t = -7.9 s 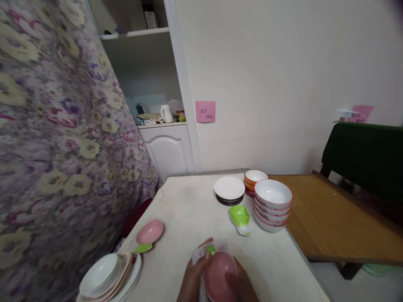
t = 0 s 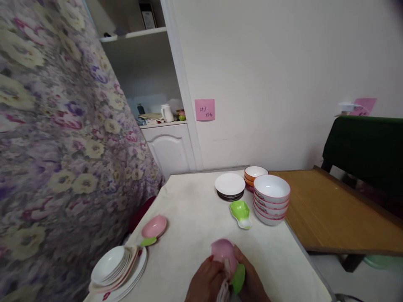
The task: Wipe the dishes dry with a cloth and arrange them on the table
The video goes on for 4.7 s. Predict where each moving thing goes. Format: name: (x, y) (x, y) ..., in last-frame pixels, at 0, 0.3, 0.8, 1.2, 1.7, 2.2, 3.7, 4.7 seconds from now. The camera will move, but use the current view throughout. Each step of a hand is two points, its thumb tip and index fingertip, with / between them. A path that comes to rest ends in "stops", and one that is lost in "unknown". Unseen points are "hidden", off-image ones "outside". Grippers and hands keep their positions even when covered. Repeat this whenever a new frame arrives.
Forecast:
white wiping cloth: (224, 285) (232, 278) (220, 275) (226, 280) (234, 283) (240, 292) (222, 279) (220, 248)
left hand: (225, 279)/(231, 279) (237, 278)/(236, 281) (226, 280)/(233, 275) (231, 283)/(239, 278) (237, 287)/(243, 275) (245, 300)/(244, 274) (221, 291)/(231, 269) (227, 276)/(234, 258)
right hand: (236, 249)/(232, 255) (244, 245)/(230, 249) (244, 244)/(230, 244) (242, 245)/(230, 246) (238, 251)/(234, 251) (238, 252)/(231, 251) (235, 251)/(231, 242) (236, 251)/(232, 241)

